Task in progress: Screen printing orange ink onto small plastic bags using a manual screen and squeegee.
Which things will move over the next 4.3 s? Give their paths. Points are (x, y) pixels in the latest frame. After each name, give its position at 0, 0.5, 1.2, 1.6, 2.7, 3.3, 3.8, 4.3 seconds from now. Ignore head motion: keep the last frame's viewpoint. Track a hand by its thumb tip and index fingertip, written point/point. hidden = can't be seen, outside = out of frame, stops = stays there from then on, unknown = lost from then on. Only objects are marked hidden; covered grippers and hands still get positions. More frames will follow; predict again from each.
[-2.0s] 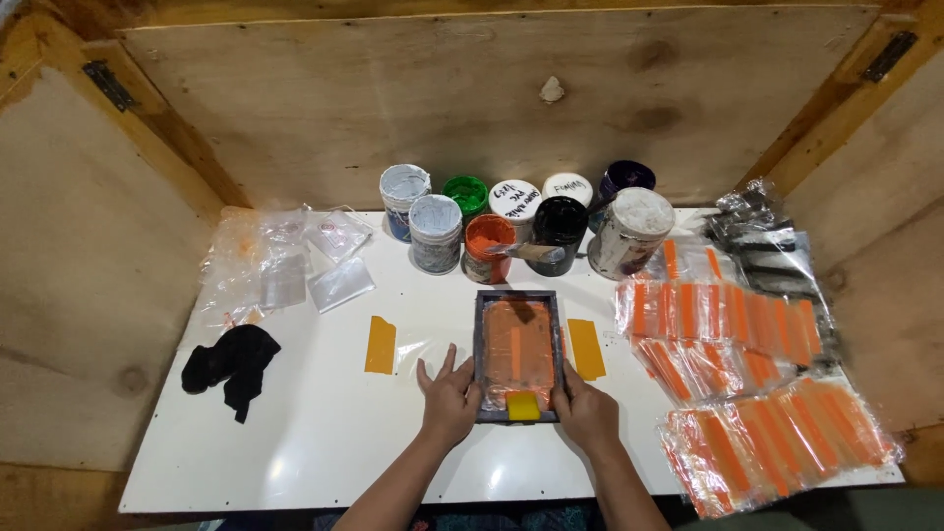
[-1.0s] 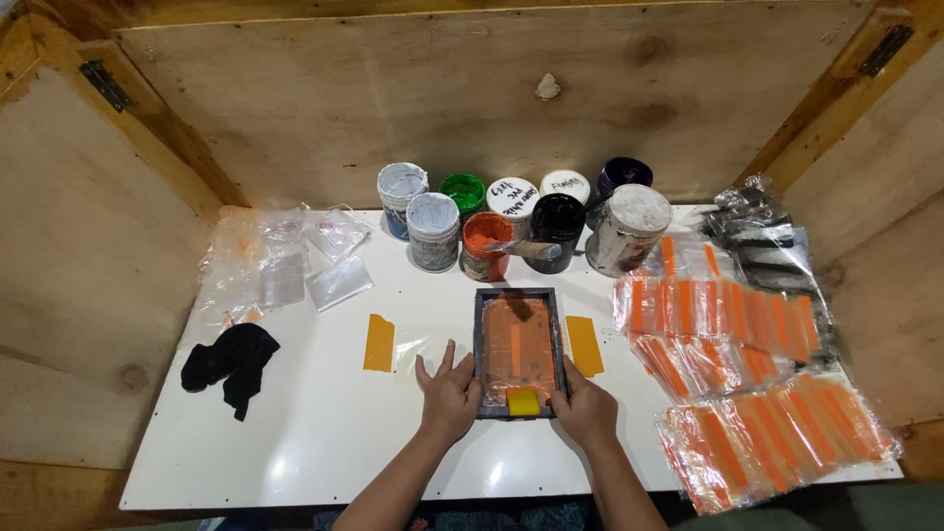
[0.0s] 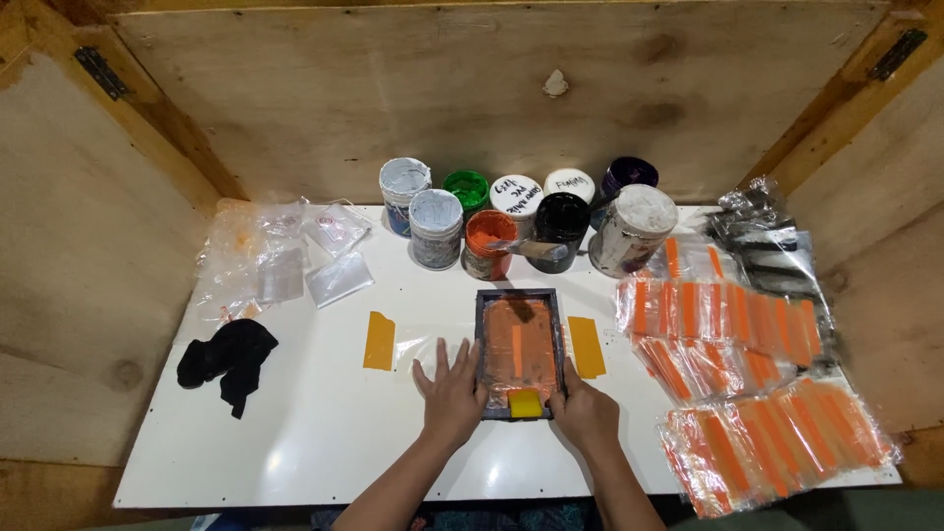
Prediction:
small yellow squeegee: (525, 403) (525, 403) (525, 403) (525, 403) (525, 404) (527, 379) (520, 317) (521, 367)
left hand: (484, 382)/(476, 342) (487, 377)/(488, 349) (518, 325)/(487, 295) (521, 325)/(489, 295) (513, 325)/(488, 297) (496, 321)/(483, 292) stops
right hand: (552, 392)/(568, 357) (552, 389)/(570, 356) (556, 388)/(572, 357) (552, 377)/(579, 349) (511, 418)/(523, 390) (528, 386)/(529, 381) (526, 326)/(520, 316) (532, 371)/(524, 374)

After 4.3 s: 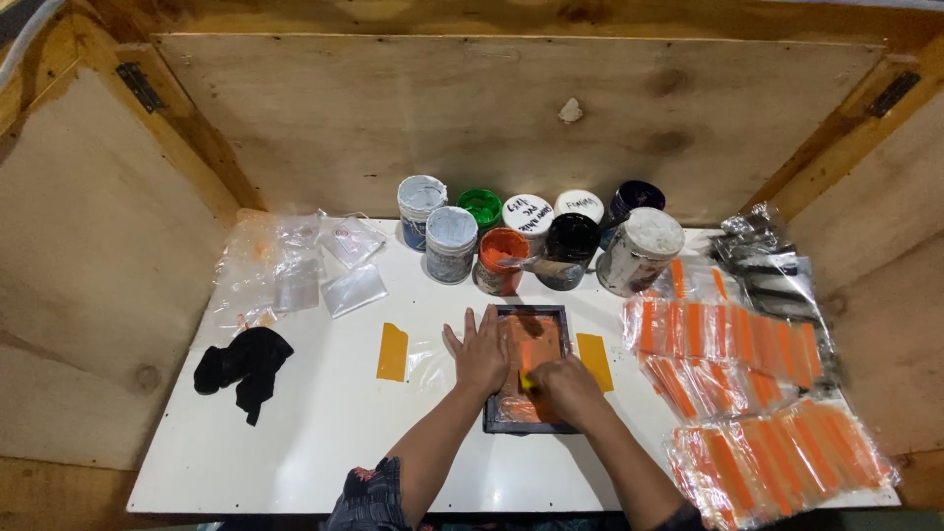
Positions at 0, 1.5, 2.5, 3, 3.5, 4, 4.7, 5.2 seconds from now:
small yellow squeegee: (531, 379) (528, 351) (528, 356) (531, 376) (533, 376) (523, 361) (519, 335) (521, 393)
right hand: (540, 383)/(532, 386) (541, 355)/(532, 360) (543, 377)/(527, 362) (540, 393)/(530, 380) (538, 389)/(532, 392) (528, 382)/(525, 373) (532, 338)/(524, 344) (524, 405)/(526, 401)

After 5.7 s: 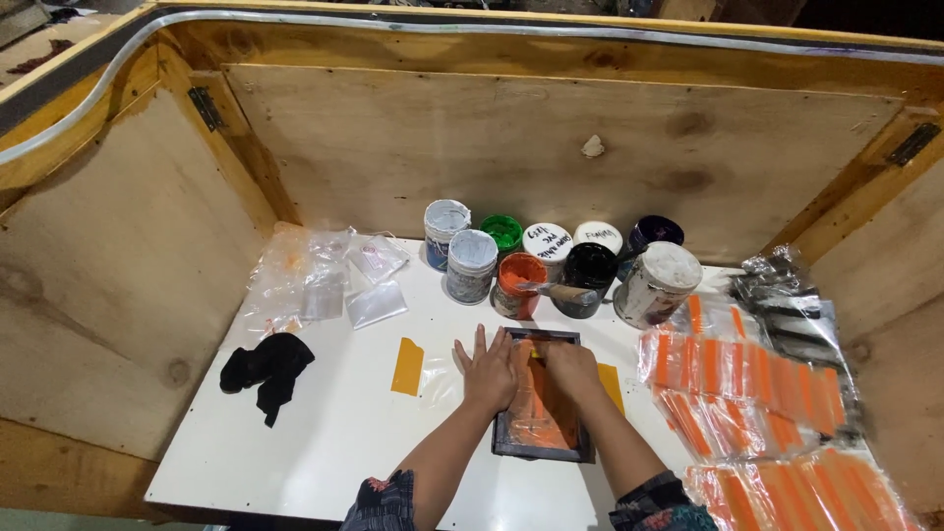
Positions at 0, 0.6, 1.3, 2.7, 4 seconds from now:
small yellow squeegee: (540, 353) (535, 424) (535, 369) (542, 409) (545, 362)
right hand: (539, 362)/(538, 351) (557, 426)/(544, 426) (547, 377)/(539, 376) (555, 418)/(543, 415) (547, 371)/(540, 373)

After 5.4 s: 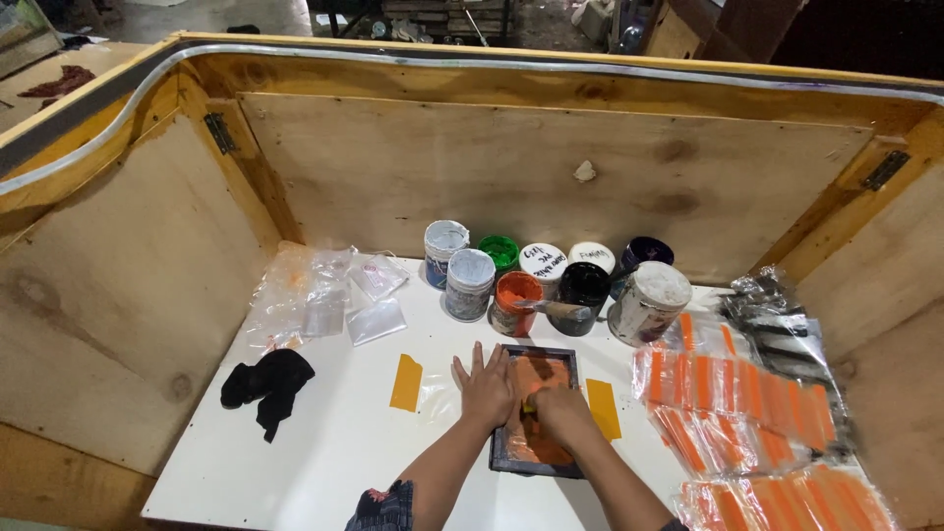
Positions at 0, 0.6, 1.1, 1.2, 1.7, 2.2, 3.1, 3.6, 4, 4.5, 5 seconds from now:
small yellow squeegee: (533, 406) (544, 409) (534, 365) (533, 367) (531, 392) (535, 428) (533, 362) (533, 416) (543, 399) (546, 412) (537, 365)
right hand: (546, 421)/(541, 418) (536, 428)/(545, 433) (544, 366)/(534, 371) (545, 365)/(534, 371) (544, 400)/(536, 400) (551, 441)/(542, 435) (542, 363)/(534, 368) (543, 423)/(538, 428) (553, 419)/(541, 416) (553, 425)/(545, 423) (545, 370)/(538, 376)

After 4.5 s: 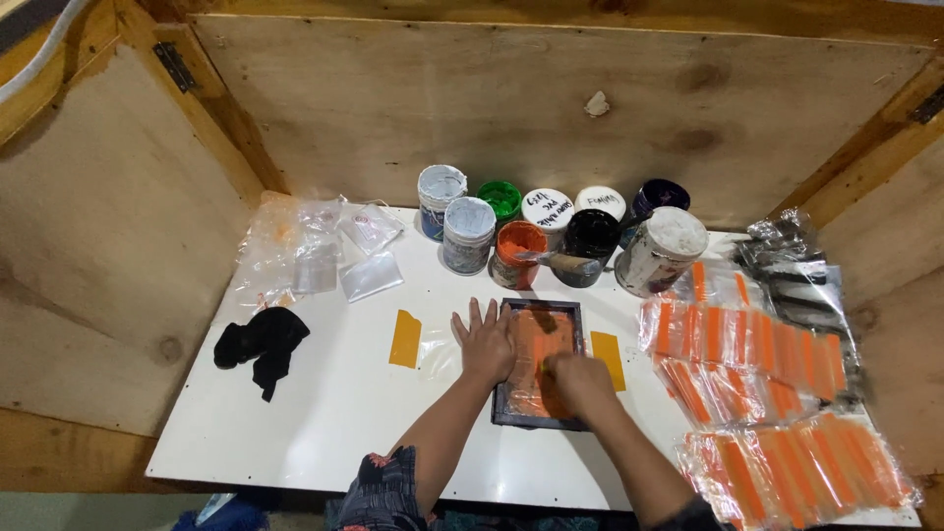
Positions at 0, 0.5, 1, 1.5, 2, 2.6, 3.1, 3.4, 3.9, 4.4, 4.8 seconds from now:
small yellow squeegee: (549, 366) (539, 320) (536, 328) (533, 330) (533, 343) (537, 388) (554, 402) (558, 406) (568, 412) stops
left hand: (507, 333)/(508, 307) (508, 334)/(508, 308) (507, 330)/(508, 306) (506, 328)/(506, 304) (506, 329)/(506, 304) (509, 326)/(505, 300) (509, 327)/(505, 298) (513, 321)/(505, 299) (494, 355)/(489, 331) (498, 365)/(494, 342) (499, 364)/(495, 343)
right hand: (555, 379)/(548, 376) (548, 324)/(541, 330) (547, 324)/(545, 340) (545, 324)/(544, 338) (544, 342)/(541, 351) (559, 395)/(544, 395) (575, 410)/(565, 407) (569, 416)/(560, 411) (593, 374)/(595, 368) (600, 358)/(597, 353) (585, 360)/(600, 353)

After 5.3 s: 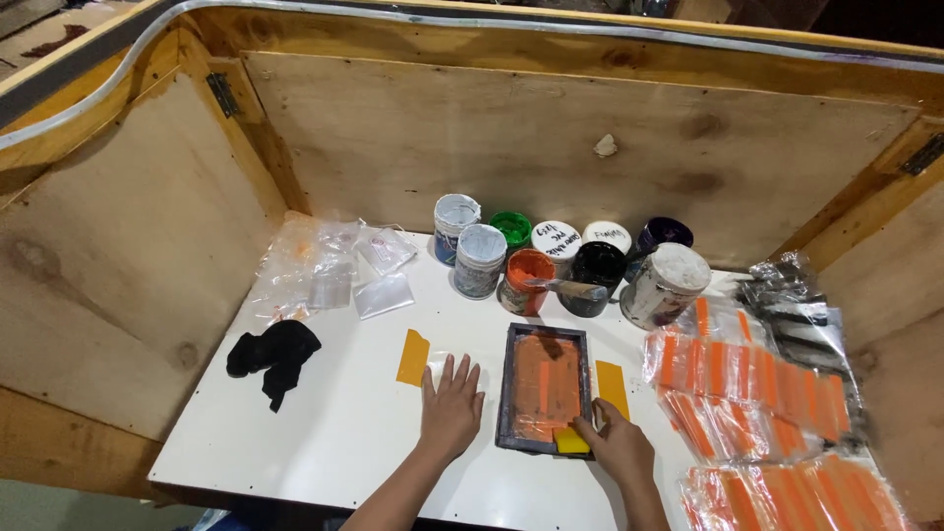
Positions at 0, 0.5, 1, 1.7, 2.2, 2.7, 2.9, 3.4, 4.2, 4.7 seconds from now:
dark-framed printing screen with orange ink: (546, 389) (545, 390) (545, 390) (546, 388) (598, 381) (543, 385) (515, 388) (609, 391) (606, 393) (667, 393)
small yellow squeegee: (571, 441) (571, 441) (571, 441) (571, 441) (624, 434) (574, 439) (548, 439) (630, 448) (628, 449) (687, 455)
left hand: (481, 393)/(477, 367) (485, 397)/(482, 372) (490, 399)/(483, 368) (488, 401)/(482, 370) (487, 400)/(483, 369) (471, 387)/(473, 369) (462, 382)/(462, 357) (465, 393)/(452, 367) (439, 378)/(429, 355) (563, 427)/(565, 407)
right hand: (575, 415)/(598, 402) (573, 418)/(591, 406) (575, 417)/(589, 408) (579, 415)/(580, 421) (628, 412)/(626, 407) (584, 414)/(586, 402) (554, 411)/(557, 400) (646, 426)/(651, 420) (643, 428)/(650, 419) (709, 438)/(714, 427)

